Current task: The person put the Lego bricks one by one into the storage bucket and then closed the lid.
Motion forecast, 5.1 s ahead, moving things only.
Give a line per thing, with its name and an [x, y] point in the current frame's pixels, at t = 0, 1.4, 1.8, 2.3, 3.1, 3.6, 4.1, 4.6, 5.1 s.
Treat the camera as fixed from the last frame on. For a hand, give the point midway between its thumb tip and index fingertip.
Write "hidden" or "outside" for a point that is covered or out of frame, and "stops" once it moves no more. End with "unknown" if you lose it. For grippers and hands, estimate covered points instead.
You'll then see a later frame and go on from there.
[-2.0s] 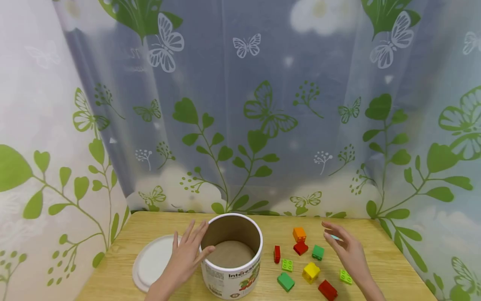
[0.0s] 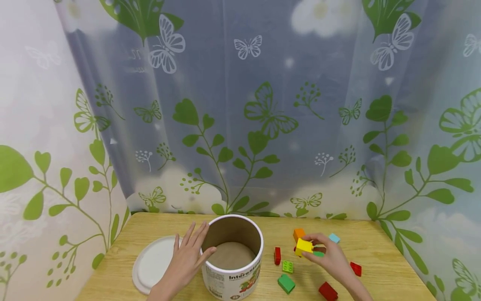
yellow Lego brick: [304, 247] [245, 224] [235, 230] [235, 246] hidden hidden hidden hidden hidden
right hand: [299, 240] [243, 218] [233, 223] [235, 222] [246, 218] [267, 218] [291, 227] [311, 247] [318, 268]

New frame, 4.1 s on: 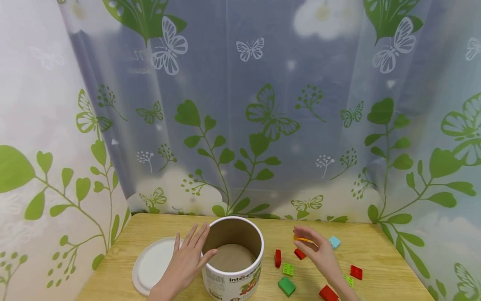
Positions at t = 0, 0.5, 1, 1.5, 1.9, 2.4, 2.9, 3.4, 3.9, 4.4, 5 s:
red rectangular Lego brick: [328, 293] [328, 293] [328, 293] [329, 293] [328, 284] [321, 259] [308, 246] [288, 235] [263, 226] [244, 229] [238, 235]
right hand: [292, 229] [312, 250] [319, 270] [319, 281] [318, 273] [313, 252] [301, 239] [282, 228] [260, 221] [241, 224] [236, 229]

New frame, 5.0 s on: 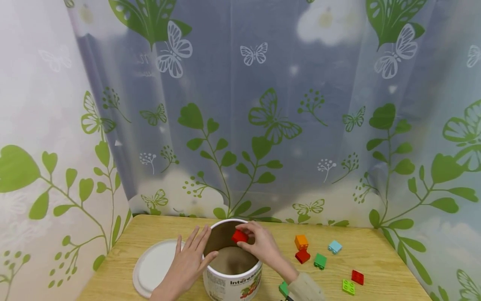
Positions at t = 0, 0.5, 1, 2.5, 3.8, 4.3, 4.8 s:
red rectangular Lego brick: [240, 237] [216, 263] stops
green rectangular Lego brick: [283, 288] [283, 288] [283, 288] [287, 289] [289, 263] [286, 246] [274, 233]
right hand: [237, 231] [240, 226] [256, 223] [281, 276] [283, 256] [280, 241] [268, 228]

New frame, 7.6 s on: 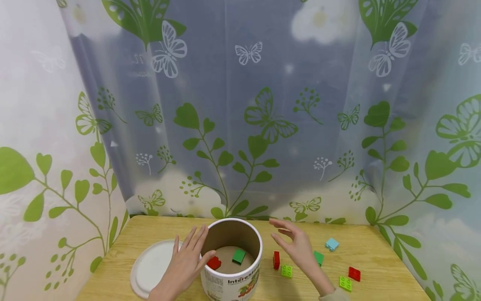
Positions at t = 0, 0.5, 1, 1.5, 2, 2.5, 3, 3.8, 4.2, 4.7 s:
lime green flat Lego brick: [346, 283] [346, 283] [346, 283] [346, 283] [345, 282] [343, 275] [335, 261] [312, 241] [295, 233] [272, 225]
right hand: [269, 223] [297, 229] [321, 248] [334, 265] [335, 273] [333, 268] [325, 254] [304, 235] [288, 228] [266, 221]

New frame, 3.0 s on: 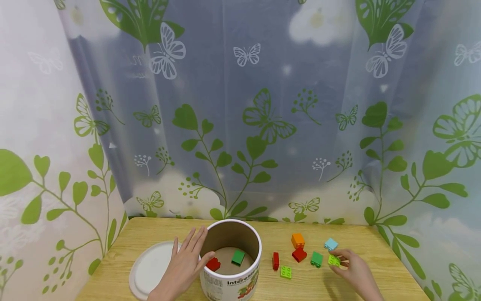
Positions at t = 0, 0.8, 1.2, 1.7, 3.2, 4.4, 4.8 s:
lime green flat Lego brick: [334, 261] [311, 241] [294, 233] [271, 225] [237, 255] [228, 255] [228, 255]
right hand: [324, 254] [303, 236] [287, 229] [265, 222] [233, 236] [271, 224] [301, 226]

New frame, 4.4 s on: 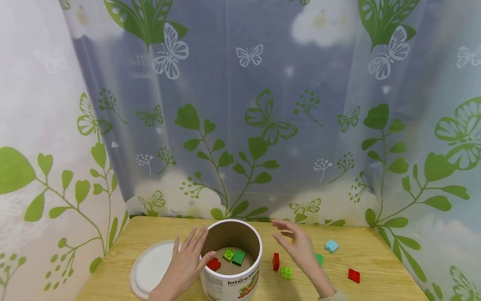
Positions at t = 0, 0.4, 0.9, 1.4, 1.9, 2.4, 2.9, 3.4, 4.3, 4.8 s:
red flat Lego brick: [354, 275] [354, 275] [354, 275] [354, 273] [352, 275] [347, 262] [338, 250] [320, 239] [262, 226] [240, 236]
right hand: [272, 224] [302, 226] [333, 246] [341, 262] [342, 268] [337, 255] [329, 243] [312, 233] [256, 223] [236, 231]

